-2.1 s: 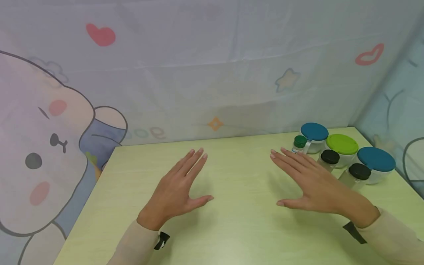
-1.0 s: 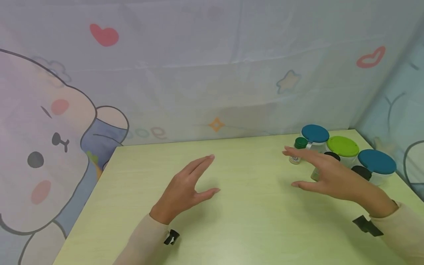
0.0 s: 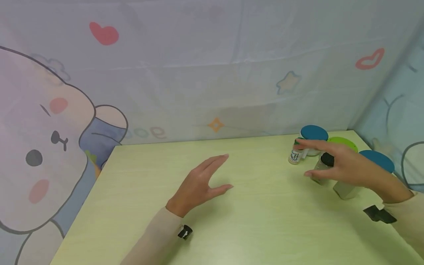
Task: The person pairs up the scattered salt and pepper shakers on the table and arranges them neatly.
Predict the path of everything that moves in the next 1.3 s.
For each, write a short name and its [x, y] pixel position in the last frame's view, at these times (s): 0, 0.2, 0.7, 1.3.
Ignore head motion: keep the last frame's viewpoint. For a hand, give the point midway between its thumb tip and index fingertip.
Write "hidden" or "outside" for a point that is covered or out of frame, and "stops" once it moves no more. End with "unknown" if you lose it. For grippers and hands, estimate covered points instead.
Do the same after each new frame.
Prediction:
left hand: [227, 169] [229, 169] [235, 169] [242, 169]
right hand: [295, 157] [298, 155] [302, 148] [306, 143]

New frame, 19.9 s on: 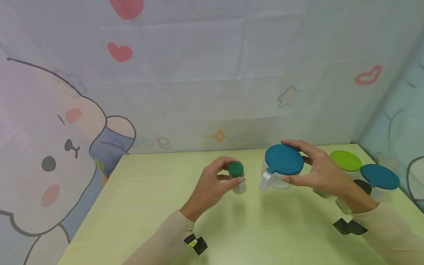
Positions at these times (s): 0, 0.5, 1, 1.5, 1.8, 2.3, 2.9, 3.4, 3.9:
small shaker with green cap: [237, 177] [228, 182] [221, 188] [213, 194] [210, 197] [203, 200] [199, 202] [197, 205] [193, 207]
clear seasoning pot with blue lid and handle: [283, 166] [271, 170] [261, 177] [251, 182] [246, 185] [241, 187] [236, 192] [228, 195] [223, 197]
left hand: [239, 169] [230, 174] [223, 180] [216, 185] [212, 188] [206, 191] [202, 193] [199, 196] [196, 198]
right hand: [276, 158] [265, 163] [255, 169] [245, 175] [240, 177] [235, 180] [231, 185] [223, 187] [219, 188]

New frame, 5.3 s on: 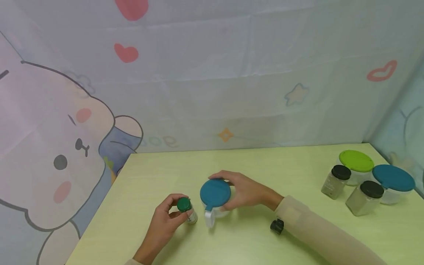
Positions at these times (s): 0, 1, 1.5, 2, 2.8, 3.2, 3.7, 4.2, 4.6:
clear seasoning pot with blue lid and handle: [216, 198] [209, 199] [205, 200] [204, 200] [201, 200] stops
right hand: [213, 190] [206, 190] [202, 192] [200, 192] stops

